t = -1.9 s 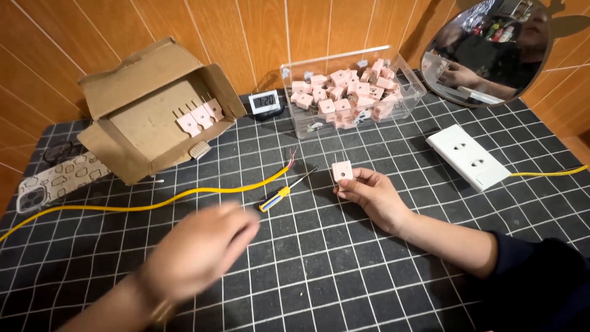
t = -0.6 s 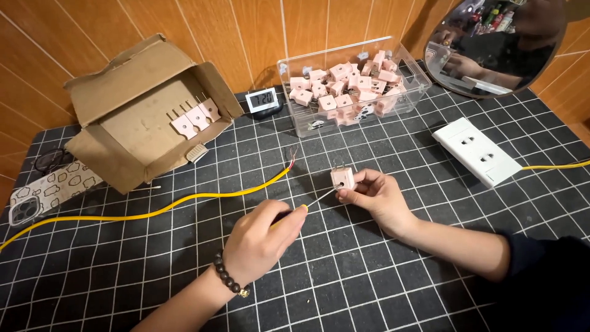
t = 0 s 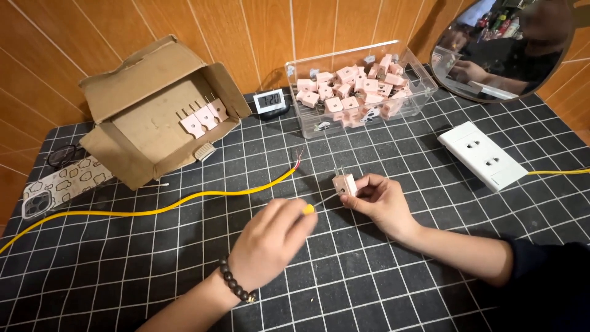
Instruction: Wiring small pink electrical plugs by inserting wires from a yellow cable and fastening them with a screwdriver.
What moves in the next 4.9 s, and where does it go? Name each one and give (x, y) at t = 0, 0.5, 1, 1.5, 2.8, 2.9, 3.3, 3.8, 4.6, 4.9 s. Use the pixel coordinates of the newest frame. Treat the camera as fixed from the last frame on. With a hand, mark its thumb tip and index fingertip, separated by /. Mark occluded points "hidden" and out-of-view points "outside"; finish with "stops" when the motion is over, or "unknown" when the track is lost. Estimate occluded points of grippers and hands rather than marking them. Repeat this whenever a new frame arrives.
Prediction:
yellow and blue screwdriver: (309, 209) (308, 213) (307, 211) (317, 210) (307, 214) (315, 217) (317, 214) (304, 209) (300, 199) (309, 218)
small pink plug: (345, 185) (344, 185) (344, 184) (343, 185) (342, 185) (342, 185) (342, 186) (348, 181) (362, 165) (357, 177)
left hand: (310, 220)/(308, 215) (313, 227)/(309, 209) (310, 223)/(308, 206) (317, 227)/(312, 209) (318, 231)/(308, 209) (316, 226)/(314, 223) (317, 227)/(315, 214) (309, 217)/(303, 204) (295, 210)/(299, 192) (306, 228)/(311, 209)
right hand: (342, 201)/(348, 194) (343, 200)/(347, 192) (343, 199)/(349, 193) (343, 200)/(347, 192) (342, 200)/(346, 193) (342, 201)/(346, 193) (342, 200)/(346, 193) (347, 196)/(344, 181) (363, 180)/(360, 168) (356, 196)/(349, 174)

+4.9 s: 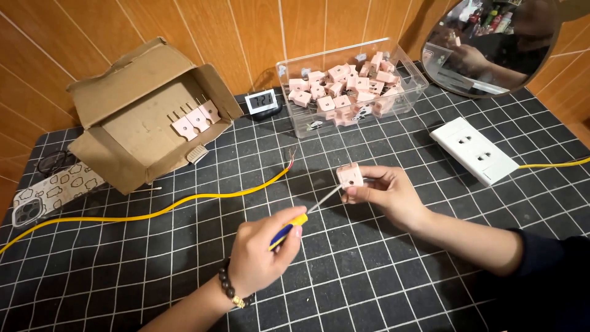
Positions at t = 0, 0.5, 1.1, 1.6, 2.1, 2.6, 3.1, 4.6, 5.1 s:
yellow and blue screwdriver: (301, 219) (302, 219) (297, 217) (305, 215) (315, 214) (311, 223) (302, 224) (287, 212) (287, 212)
small pink plug: (349, 176) (351, 175) (341, 182) (338, 183) (338, 185) (336, 185) (336, 186) (328, 230) (331, 236)
left hand: (298, 229)/(304, 209) (298, 229)/(306, 214) (307, 230)/(305, 209) (316, 232)/(310, 213) (313, 229)/(311, 214) (313, 228)/(309, 228) (314, 232)/(305, 213) (331, 245)/(322, 214) (332, 256)/(322, 218)
right hand: (349, 195)/(341, 173) (351, 193)/(346, 175) (337, 197)/(336, 181) (337, 198)/(335, 182) (335, 199)/(332, 183) (333, 200)/(329, 185) (334, 200)/(332, 185) (332, 239)/(310, 218) (341, 232)/(317, 222)

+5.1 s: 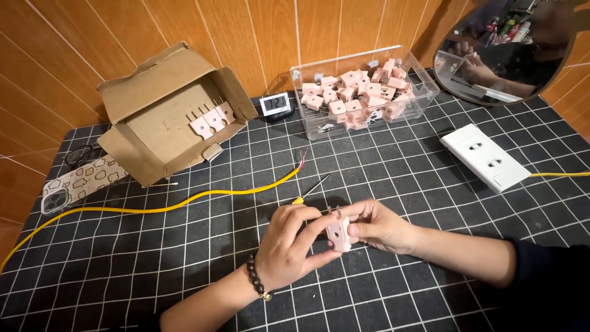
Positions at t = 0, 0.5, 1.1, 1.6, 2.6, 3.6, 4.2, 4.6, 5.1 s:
yellow and blue screwdriver: (299, 200) (299, 200) (299, 200) (299, 200) (299, 200) (272, 208) (277, 210) (281, 216) (274, 207)
small pink plug: (339, 234) (309, 201) (187, 132) (189, 135) stops
small pink plug: hidden hidden hidden hidden hidden (339, 96) (332, 94) (357, 188) (354, 196)
left hand: (340, 253)/(332, 216) (301, 206)/(296, 194) (191, 133)/(181, 126) (179, 135)/(169, 125) (206, 146)/(205, 147) (301, 219)/(300, 200) (296, 215)/(295, 201) (300, 209)/(300, 195) (297, 218)/(305, 209)
right hand: (349, 231)/(326, 221) (343, 224)/(321, 208) (344, 221)/(322, 216) (346, 224)/(323, 217) (345, 226)/(322, 220) (331, 103)/(339, 102) (324, 109)/(332, 96) (367, 186)/(345, 178) (365, 198)/(341, 187)

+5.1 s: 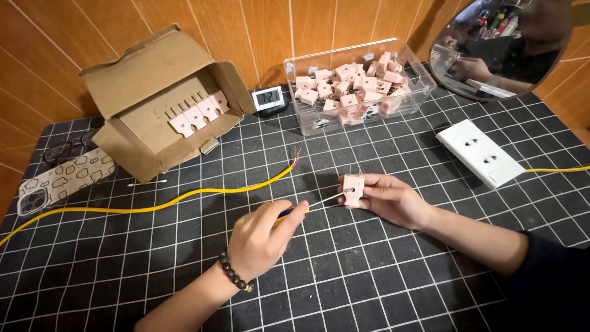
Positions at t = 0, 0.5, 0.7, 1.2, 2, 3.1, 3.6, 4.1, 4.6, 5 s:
yellow and blue screwdriver: (302, 208) (322, 202) (325, 202) (303, 202) (309, 208) (304, 199) (302, 198) (300, 204) (300, 200) (299, 198)
left hand: (296, 213)/(304, 204) (312, 211)/(323, 208) (312, 213)/(325, 205) (304, 208)/(305, 198) (299, 214)/(317, 207) (295, 199)/(306, 191) (293, 196)/(304, 191) (291, 196)/(301, 196) (300, 201)/(305, 187) (298, 198)/(303, 185)
right hand: (364, 192)/(339, 181) (364, 185)/(342, 183) (365, 183)/(351, 190) (362, 196)/(344, 181) stops

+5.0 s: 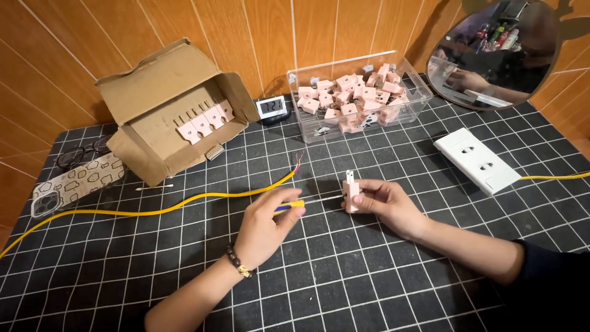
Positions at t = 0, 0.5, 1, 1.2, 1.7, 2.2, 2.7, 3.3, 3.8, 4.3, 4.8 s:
yellow and blue screwdriver: (298, 204) (300, 205) (299, 206) (299, 202) (300, 202) (299, 208) (301, 203) (301, 208) (302, 205) (305, 211) (307, 212)
left hand: (298, 205)/(302, 191) (297, 208)/(307, 193) (293, 203)/(301, 199) (299, 207)/(303, 192) (294, 202)/(303, 196) (296, 202)/(300, 200) (301, 210)/(306, 198) (297, 204)/(303, 202) (303, 211)/(306, 199) (305, 212)/(310, 204) (303, 215)/(309, 210)

